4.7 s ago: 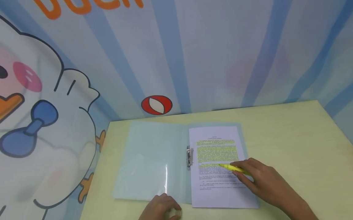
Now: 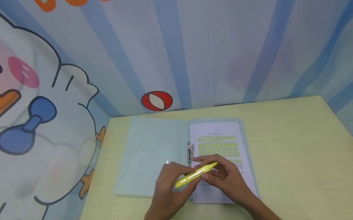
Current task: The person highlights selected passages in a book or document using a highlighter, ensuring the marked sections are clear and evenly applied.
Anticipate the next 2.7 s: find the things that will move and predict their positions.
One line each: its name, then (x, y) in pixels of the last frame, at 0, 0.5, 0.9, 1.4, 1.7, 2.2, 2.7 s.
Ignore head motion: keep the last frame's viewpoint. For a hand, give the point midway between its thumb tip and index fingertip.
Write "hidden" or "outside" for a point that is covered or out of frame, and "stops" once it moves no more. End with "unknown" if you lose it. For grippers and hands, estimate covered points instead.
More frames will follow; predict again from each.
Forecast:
yellow highlighter: (196, 175) (193, 177) (193, 181) (192, 187) (190, 189) (188, 186) (175, 177)
left hand: (195, 171) (194, 172) (196, 175) (199, 178) (200, 177) (197, 175) (186, 167)
right hand: (199, 165) (207, 165) (206, 169) (204, 173) (203, 174) (202, 171) (201, 169)

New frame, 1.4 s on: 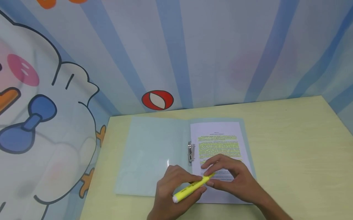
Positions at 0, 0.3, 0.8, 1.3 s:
yellow highlighter: (193, 188) (191, 189) (189, 187) (176, 177)
left hand: (200, 178) (201, 178) (198, 175) (187, 167)

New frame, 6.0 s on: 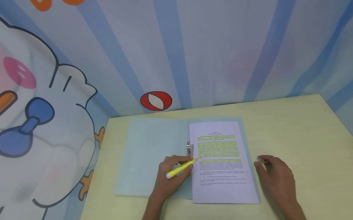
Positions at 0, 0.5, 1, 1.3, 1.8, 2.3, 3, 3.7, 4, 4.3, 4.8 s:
yellow highlighter: (181, 168) (181, 166) (182, 163) (183, 163) (185, 163) (185, 162) (186, 163) stops
right hand: (251, 156) (255, 155) (226, 158) (210, 161) (203, 161) (203, 161) unknown

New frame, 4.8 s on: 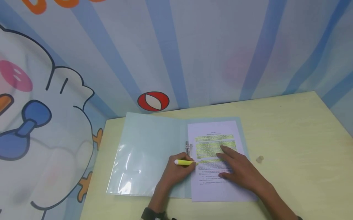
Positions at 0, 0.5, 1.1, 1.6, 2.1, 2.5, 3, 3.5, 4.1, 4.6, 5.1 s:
yellow highlighter: (186, 163) (186, 163) (187, 163) (189, 163) (190, 162) (192, 162) (194, 162) (197, 162) (199, 162) (202, 162) (205, 162)
left hand: (192, 159) (193, 160) (194, 159) (194, 160) (196, 160) (198, 160) (200, 160) (202, 160) (205, 160) (207, 159) (210, 160)

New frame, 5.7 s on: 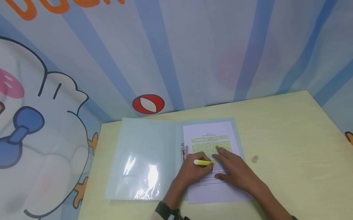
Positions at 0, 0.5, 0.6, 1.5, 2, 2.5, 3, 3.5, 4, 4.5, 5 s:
yellow highlighter: (204, 163) (206, 163) (206, 163) (208, 162) (209, 162) (208, 162) (210, 162) (212, 161) (213, 162) (215, 161) (218, 161)
left hand: (208, 160) (210, 160) (210, 160) (212, 160) (212, 160) (212, 160) (214, 160) (215, 159) (216, 159) (218, 159) (220, 159)
right hand: (211, 162) (211, 161) (211, 161) (212, 161) (223, 161) stops

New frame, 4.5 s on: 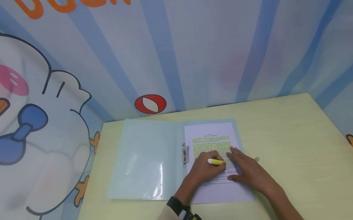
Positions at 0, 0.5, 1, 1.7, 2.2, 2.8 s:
yellow highlighter: (217, 162) (220, 162) (221, 162) (225, 162) (228, 162) (218, 157)
left hand: (220, 160) (221, 160) (223, 160) (227, 160) (228, 160) (225, 155)

